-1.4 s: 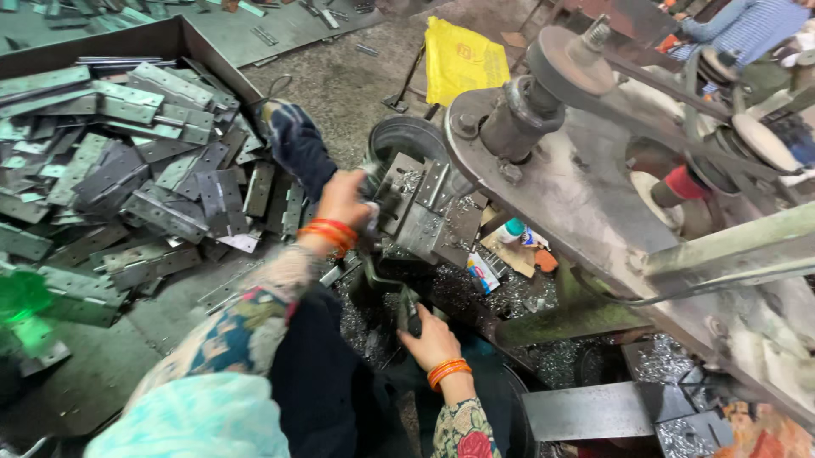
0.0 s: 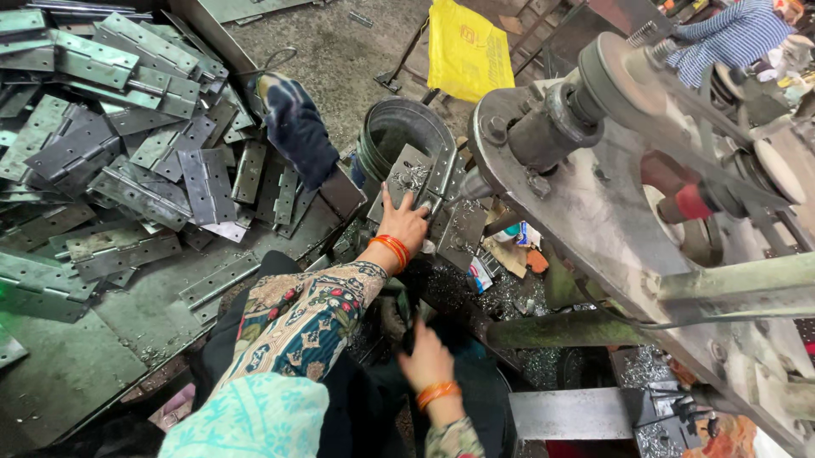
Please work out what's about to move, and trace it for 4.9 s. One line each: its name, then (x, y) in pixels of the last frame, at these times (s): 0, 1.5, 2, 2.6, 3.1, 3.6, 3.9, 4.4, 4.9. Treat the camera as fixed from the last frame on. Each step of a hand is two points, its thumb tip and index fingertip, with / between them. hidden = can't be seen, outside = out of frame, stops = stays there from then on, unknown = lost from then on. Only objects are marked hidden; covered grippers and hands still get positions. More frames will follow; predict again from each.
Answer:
steel butt hinge: (437, 184) (429, 194) (432, 193) (433, 187) (431, 212) (425, 232) (431, 237) (433, 227) (425, 225)
machine lever with black handle: (406, 318) (412, 307) (402, 322) (393, 332) (412, 313) (412, 317) (426, 307) (411, 290) (411, 290)
left hand: (418, 231)/(419, 229) (425, 220)/(424, 220) (427, 230)/(421, 223) (425, 220)/(422, 212) (415, 250)/(411, 242) (408, 269)/(406, 258) (408, 247)/(413, 231) (401, 215)/(401, 191) (411, 261)/(409, 244)
right hand: (397, 353)/(421, 317) (412, 328)/(426, 299) (392, 346)/(415, 319) (380, 362)/(402, 337) (409, 331)/(426, 302) (404, 332)/(424, 301) (429, 300)/(452, 281) (454, 262)/(459, 242) (424, 305)/(439, 279)

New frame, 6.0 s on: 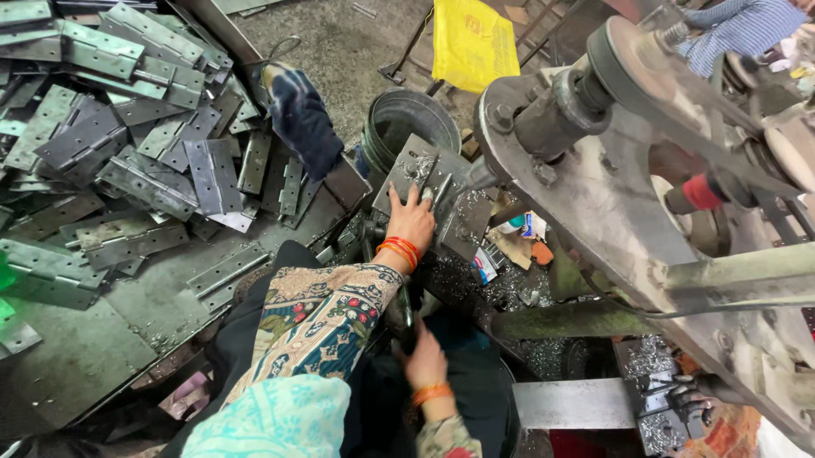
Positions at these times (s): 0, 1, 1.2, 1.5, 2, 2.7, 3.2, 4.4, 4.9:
steel butt hinge: (438, 196) (443, 187) (440, 186) (446, 183) (443, 180) (443, 180) (443, 180) hidden hidden
steel butt hinge: (229, 272) (229, 272) (229, 272) (229, 272) (229, 272) (239, 269) (357, 189) (433, 195) (435, 194)
machine lever with black handle: (405, 312) (407, 316) (416, 306) (400, 333) (407, 305) (410, 299) (411, 302) (395, 321) (409, 304)
left hand: (428, 223)/(423, 220) (432, 229)/(427, 220) (433, 223)/(427, 214) (437, 214)/(430, 208) (366, 226)/(364, 210) (234, 270)/(217, 238) (342, 183)/(350, 156) (421, 234)/(417, 224) (425, 223)/(422, 218)
right hand: (395, 341)/(419, 315) (397, 340)/(417, 315) (412, 328)/(430, 300) (390, 347)/(413, 322) (414, 325)/(428, 303) (412, 320)/(429, 295) (405, 325)/(424, 297) (384, 342)/(407, 315) (406, 330)/(424, 302)

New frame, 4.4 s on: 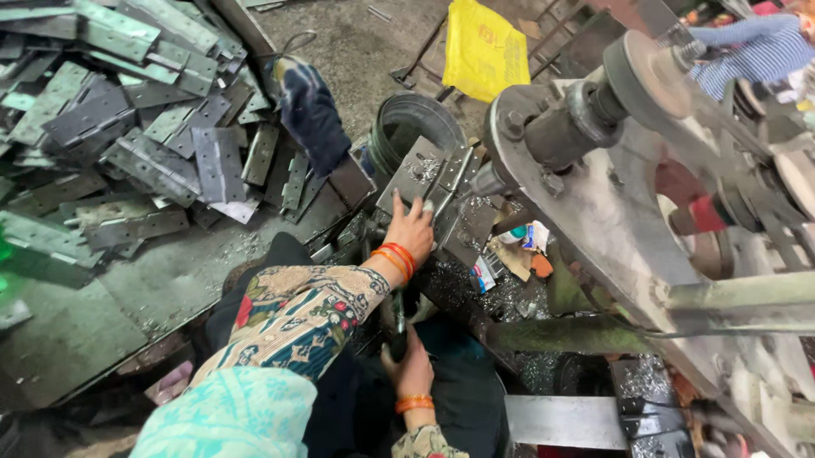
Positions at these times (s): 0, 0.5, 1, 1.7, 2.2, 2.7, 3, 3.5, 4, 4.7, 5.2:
steel butt hinge: (442, 197) (444, 197) (441, 200) (446, 194) (446, 192) (456, 180) (458, 183) (436, 229) (449, 237) (443, 226) (440, 214)
machine lever with black handle: (397, 322) (414, 305) (416, 305) (418, 306) (403, 324) (402, 327) (409, 324) (415, 306) (428, 292) (425, 292) (424, 301)
left hand: (428, 236)/(424, 226) (432, 225)/(429, 220) (432, 228)/(428, 222) (435, 219)/(433, 216) (437, 226)/(434, 211) (446, 211)/(438, 203) (445, 209)/(443, 193) (417, 264)/(414, 255) (434, 230)/(429, 222) (432, 236)/(425, 219) (422, 239)/(424, 229)
right hand: (385, 342)/(410, 316) (408, 331)/(427, 304) (412, 339)/(432, 302) (415, 334)/(433, 299) (390, 349)/(415, 316) (387, 355)/(414, 323) (395, 351)/(420, 315) (412, 332)/(430, 294) (434, 302)/(454, 283) (432, 269)/(439, 248) (414, 326)/(439, 292)

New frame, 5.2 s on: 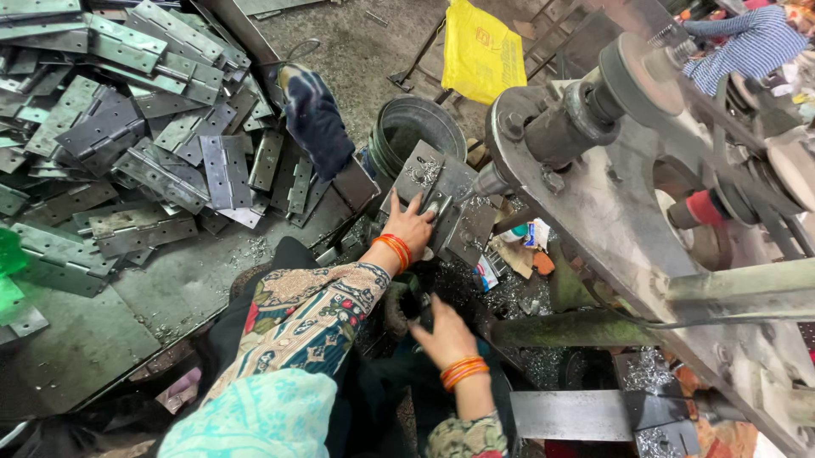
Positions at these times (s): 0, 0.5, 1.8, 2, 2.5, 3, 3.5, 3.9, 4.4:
steel butt hinge: (439, 216) (436, 214) (446, 191) (448, 190) (447, 194) (447, 189) (451, 195) (449, 196) (455, 185)
machine lever with black handle: (423, 303) (407, 322) (413, 311) (410, 319) (416, 309) (410, 316) (416, 309) (400, 326) (416, 312)
left hand: (421, 241)/(422, 231) (422, 238)/(420, 234) (433, 220)/(432, 217) (431, 221)/(429, 218) (421, 224)/(425, 222) (437, 231)/(432, 218) (423, 229)/(428, 224) (436, 236)/(431, 226) (441, 218)/(435, 212)
right hand: (414, 328)/(437, 293) (391, 348)/(418, 314) (405, 342)/(427, 306) (396, 346)/(419, 322) (410, 340)/(427, 301) (403, 344)/(424, 310) (407, 342)/(426, 306) (388, 354)/(414, 320) (410, 344)/(428, 308)

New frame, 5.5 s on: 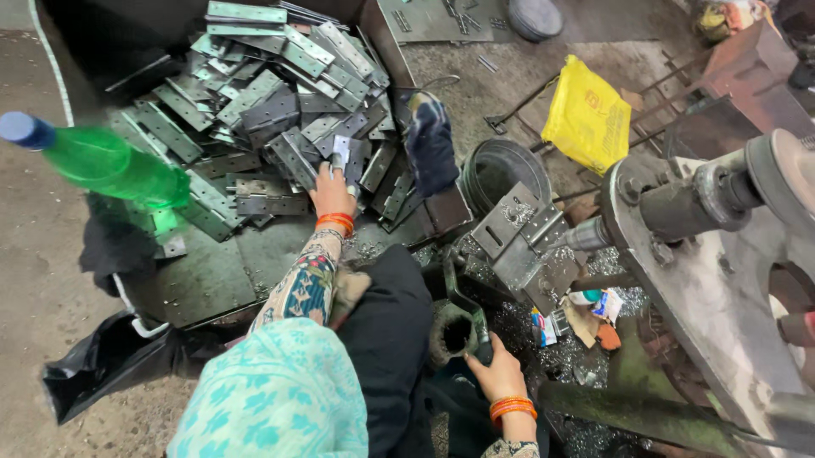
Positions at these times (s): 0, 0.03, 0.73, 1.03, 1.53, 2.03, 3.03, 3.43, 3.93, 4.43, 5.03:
steel butt hinge: (348, 163) (348, 162) (425, 181) (519, 258) (527, 247) (531, 251) (530, 240) (540, 232) (535, 235) (545, 223) (528, 266)
machine lever with black handle: (479, 331) (480, 331) (473, 325) (477, 332) (475, 338) (457, 350) (461, 340) (463, 344) (473, 335) (451, 345) (480, 334)
left hand: (347, 190)/(337, 163) (346, 188)/(335, 161) (418, 201)/(406, 171) (488, 295)/(507, 271) (500, 295)/(517, 272) (500, 276)/(509, 267) (510, 259)/(506, 254) (517, 256)/(515, 254) (512, 263)/(505, 255) (520, 253)/(515, 245) (489, 296)/(484, 286)
right hand: (467, 356)/(492, 332) (467, 356)/(492, 332) (458, 356)/(486, 332) (462, 361)/(488, 333) (460, 363)/(488, 335) (433, 368)/(465, 346) (443, 359)/(471, 341) (447, 364)/(476, 344) (460, 361)/(484, 339) (433, 369)/(462, 353) (464, 358)/(489, 337)

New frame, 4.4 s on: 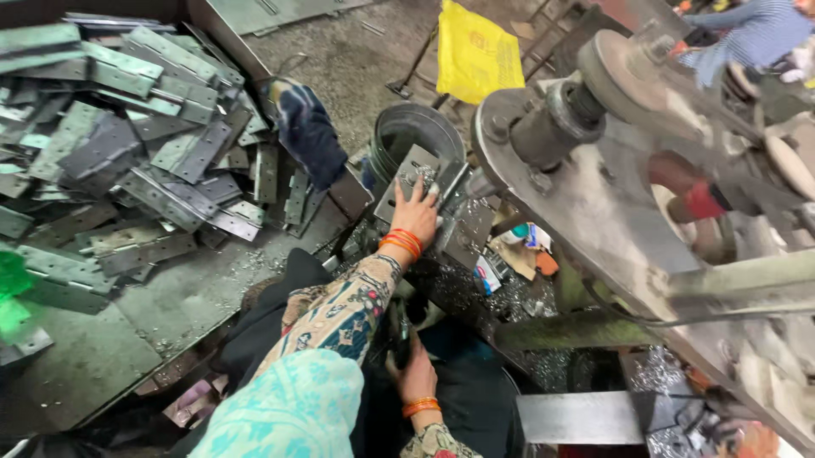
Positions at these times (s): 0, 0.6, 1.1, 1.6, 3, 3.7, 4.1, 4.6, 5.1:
steel butt hinge: (448, 186) (439, 232) (442, 232) (477, 248) (440, 217) (446, 208) (447, 199) (445, 191) (452, 188)
machine lever with black handle: (401, 331) (421, 313) (422, 319) (417, 308) (420, 318) (417, 316) (404, 334) (420, 312) (412, 331)
left hand: (439, 222)/(433, 215) (419, 273)/(412, 265) (427, 261)/(423, 253) (434, 229)/(432, 210) (428, 240)/(426, 233) (431, 236)/(428, 231) (434, 235)/(433, 228) (438, 233)/(431, 218) (445, 227)/(440, 207)
right hand: (391, 360)/(415, 335) (412, 340)/(432, 311) (412, 342)/(432, 315) (483, 269)/(492, 262) (416, 353)/(434, 314) (410, 350)/(431, 314) (388, 363)/(414, 330) (415, 339)/(431, 306) (395, 355)/(418, 328)

